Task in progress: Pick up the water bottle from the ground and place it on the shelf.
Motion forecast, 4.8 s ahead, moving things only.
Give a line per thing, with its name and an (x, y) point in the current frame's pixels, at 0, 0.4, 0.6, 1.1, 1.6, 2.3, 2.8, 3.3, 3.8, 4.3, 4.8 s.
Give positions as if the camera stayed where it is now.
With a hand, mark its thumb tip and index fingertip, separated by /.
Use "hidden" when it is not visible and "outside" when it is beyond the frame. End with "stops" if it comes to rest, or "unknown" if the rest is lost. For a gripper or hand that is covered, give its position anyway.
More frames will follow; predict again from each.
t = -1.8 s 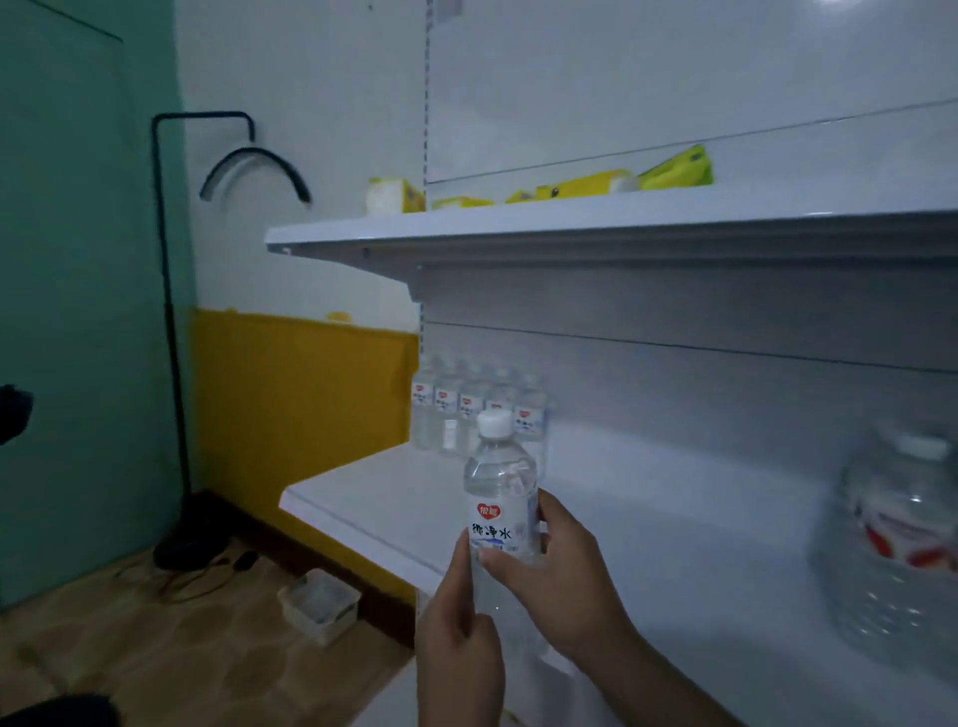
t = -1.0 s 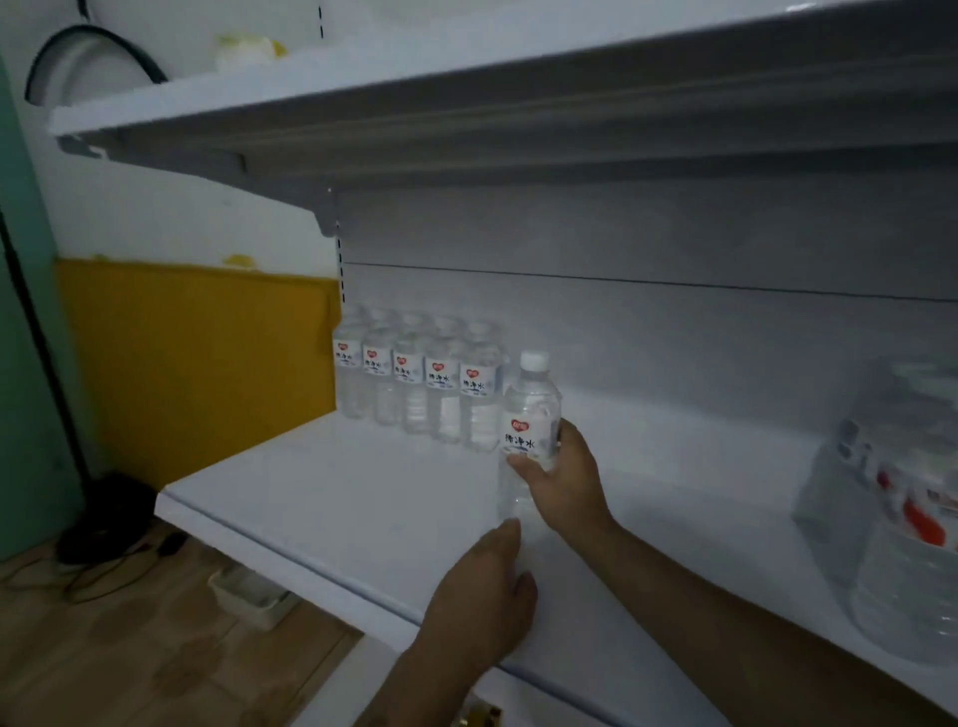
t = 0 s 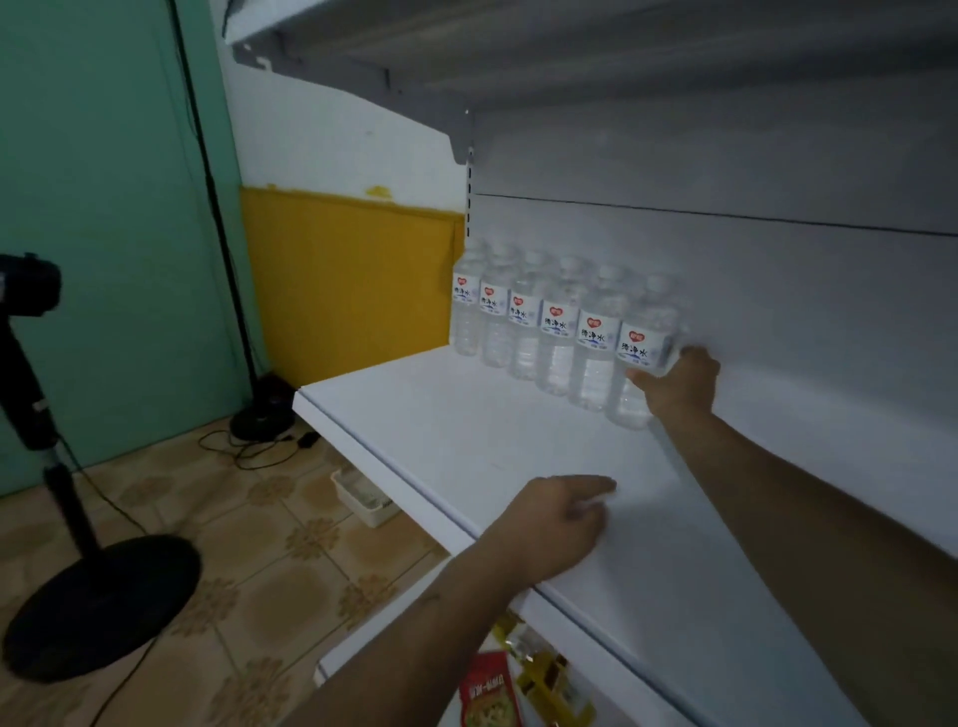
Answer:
clear water bottle with white heart-logo label: hidden hidden hidden outside outside outside (187, 610) (650, 459) (817, 559) (703, 407) (686, 365)
left hand: (595, 504)/(611, 482) (373, 647)/(385, 569) outside/(181, 666) outside outside outside outside/(80, 651) (642, 588)/(615, 459) (825, 679)/(797, 537) (750, 705)/(762, 681) (738, 675)/(747, 614)
right hand: (626, 372)/(676, 360) (484, 419)/(517, 390) (236, 547)/(280, 494) outside outside outside (57, 666)/(148, 590) (635, 473)/(684, 429) (828, 593)/(896, 526) (686, 407)/(740, 392) (669, 368)/(722, 353)

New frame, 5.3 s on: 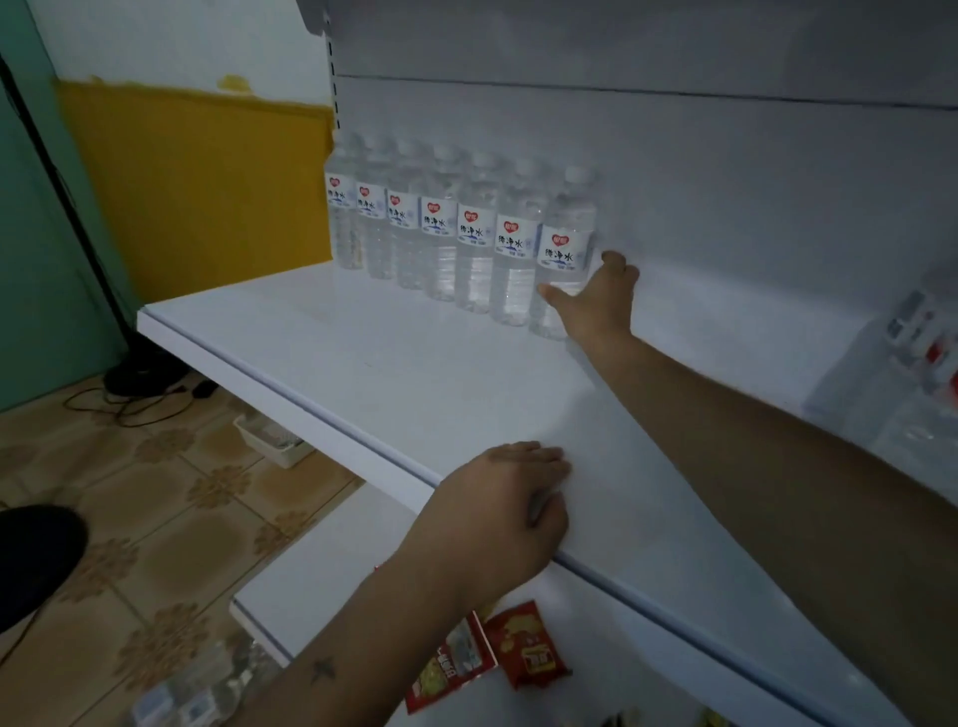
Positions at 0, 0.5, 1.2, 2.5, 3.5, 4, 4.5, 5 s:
clear water bottle with white heart-logo label: outside outside outside outside outside (564, 283) (829, 351) (653, 318)
left hand: (564, 492)/(578, 467) (63, 621)/(63, 529) outside outside outside (515, 411)/(562, 275) (745, 442)/(835, 319) (620, 520)/(619, 463)
right hand: (538, 290)/(597, 265) (187, 467)/(214, 394) outside (162, 717)/(207, 682) outside (497, 270)/(541, 184) (739, 328)/(786, 239) (621, 306)/(655, 256)

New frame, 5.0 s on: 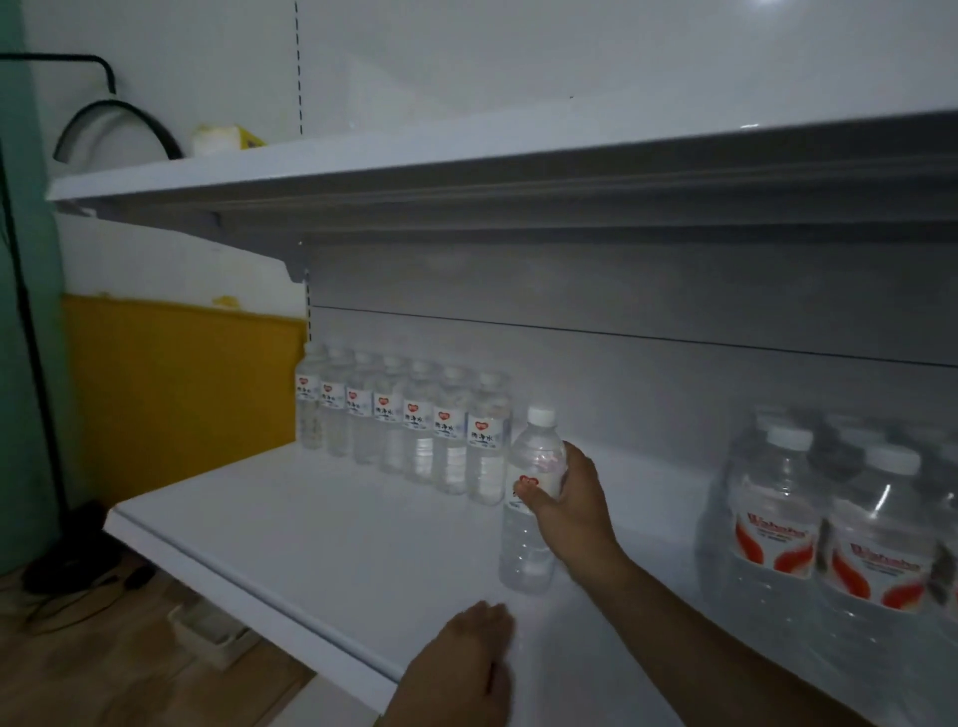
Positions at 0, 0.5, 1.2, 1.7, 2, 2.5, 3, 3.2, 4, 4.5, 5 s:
clear water bottle with white heart-logo label: (533, 499) (532, 450) stops
clear water bottle with white heart-logo label: outside outside outside outside outside outside outside outside outside (494, 544) (638, 601)
left hand: (522, 681)/(529, 624) (509, 660)/(529, 647) (500, 661)/(527, 646) outside/(110, 676) outside outside outside outside outside (421, 627)/(454, 512) (562, 662)/(593, 563)
right hand: (516, 487)/(538, 447) (521, 444)/(536, 420) (511, 446)/(542, 441) (230, 530)/(264, 485) outside outside outside outside outside (462, 586)/(493, 520) (599, 637)/(633, 575)

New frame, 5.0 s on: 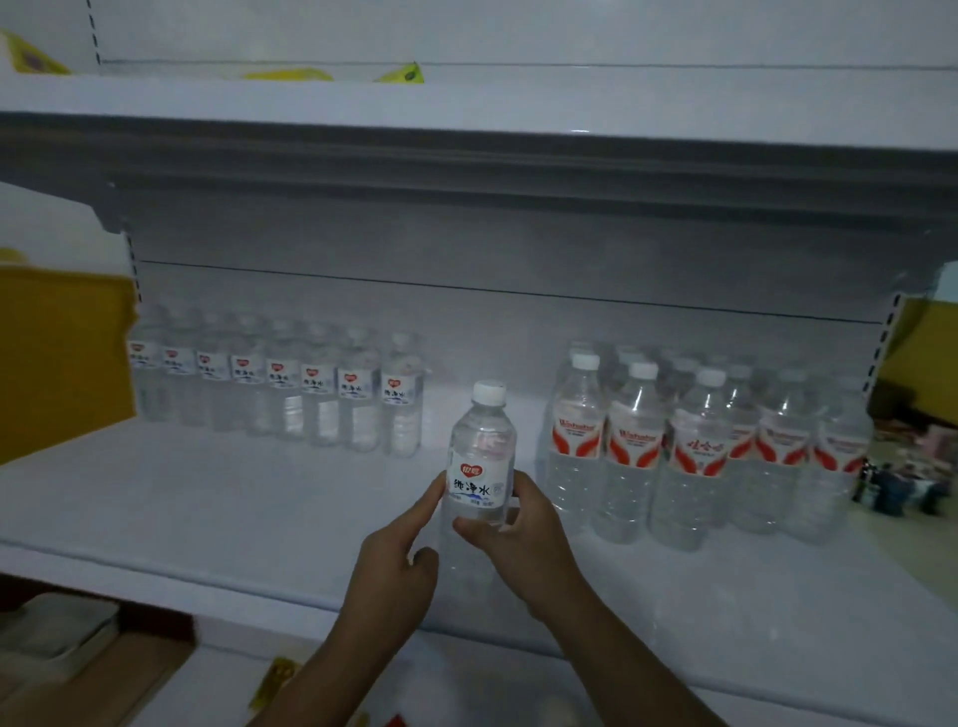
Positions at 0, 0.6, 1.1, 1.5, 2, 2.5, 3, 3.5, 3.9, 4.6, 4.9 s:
clear water bottle with white heart-logo label: (479, 487) (437, 409) (435, 399) stops
clear water bottle with white heart-logo label: outside outside outside outside outside outside outside outside outside (445, 510) (375, 476)
left hand: (425, 544)/(446, 466) (442, 557)/(452, 531) (418, 552)/(431, 522) outside unknown
right hand: (453, 521)/(478, 473) (426, 432)/(443, 411) (424, 425)/(465, 412) (158, 483)/(177, 441) outside outside outside outside outside (420, 540)/(442, 479) (344, 506)/(371, 443)

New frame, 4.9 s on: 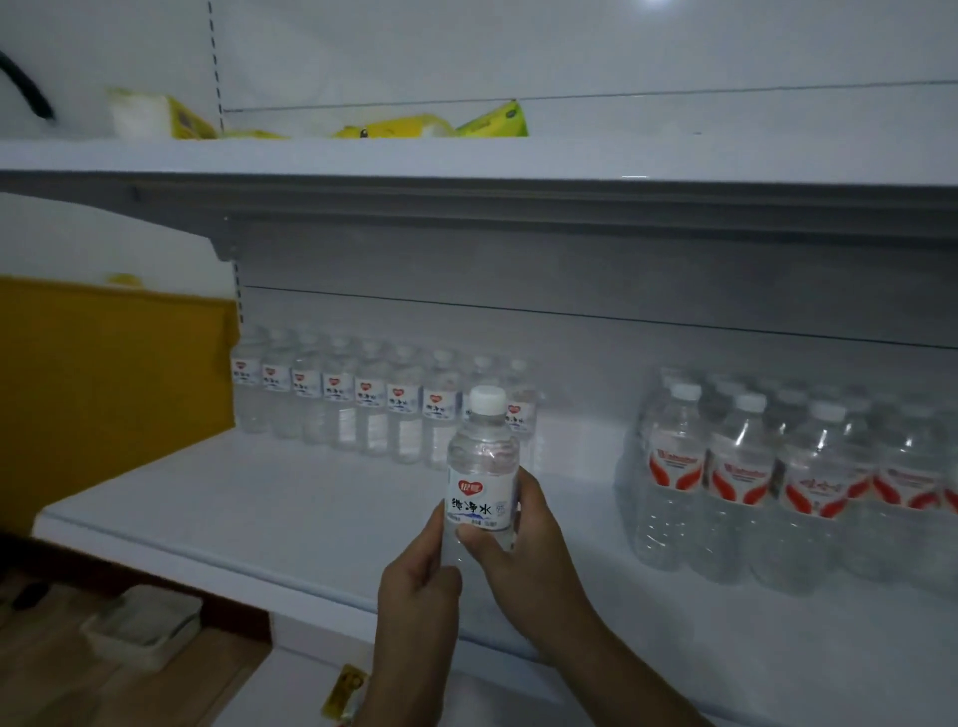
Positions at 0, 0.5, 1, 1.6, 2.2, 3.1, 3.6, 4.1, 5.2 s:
clear water bottle with white heart-logo label: (482, 502) (259, 436) (209, 398) (219, 386) stops
left hand: (446, 583)/(463, 492) (242, 536)/(233, 500) (241, 515)/(229, 490) (254, 539)/(238, 535) (236, 529)/(237, 534) (234, 509)/(216, 475) (236, 513)/(218, 483) outside outside
right hand: (460, 532)/(483, 471) (250, 453)/(281, 422) (199, 410)/(234, 391) (211, 395)/(250, 377) (218, 396)/(251, 375) (213, 412)/(254, 383) (212, 416)/(262, 384) outside/(7, 512) outside

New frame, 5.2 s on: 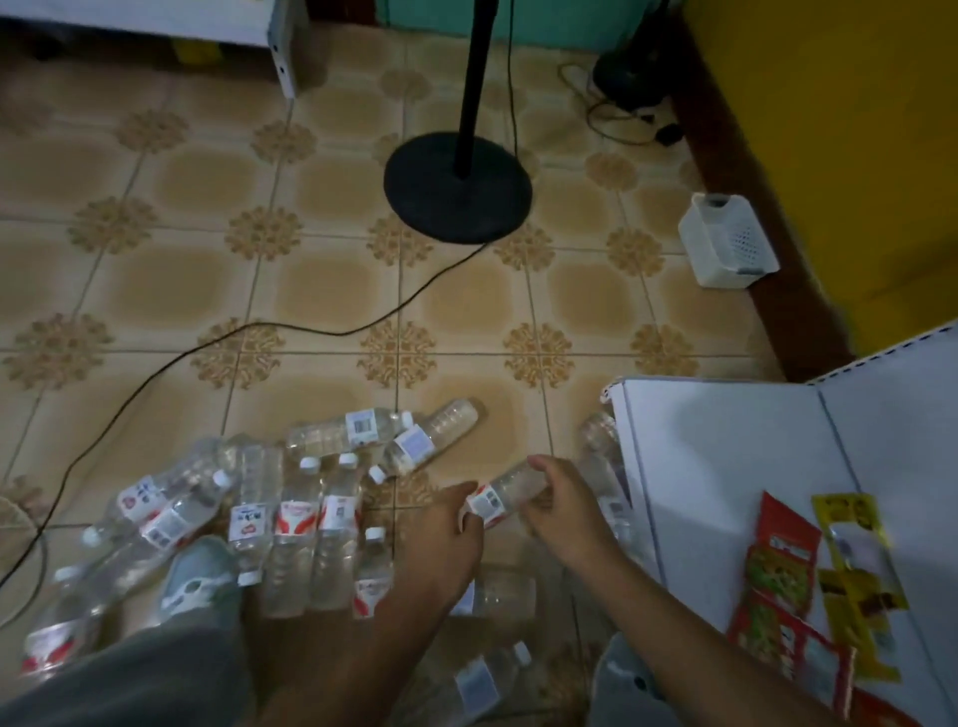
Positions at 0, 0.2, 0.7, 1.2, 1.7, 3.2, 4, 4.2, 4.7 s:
clear Wahaha water bottle with red and white label: (501, 496) (493, 489) (495, 482) (782, 324) hidden hidden hidden hidden hidden
left hand: (471, 510)/(476, 480) (471, 527)/(477, 505) (488, 518)/(498, 494) (674, 418)/(729, 304) unknown
right hand: (517, 499)/(524, 457) (510, 502)/(504, 470) (487, 497)/(496, 470) (710, 355)/(756, 299) unknown

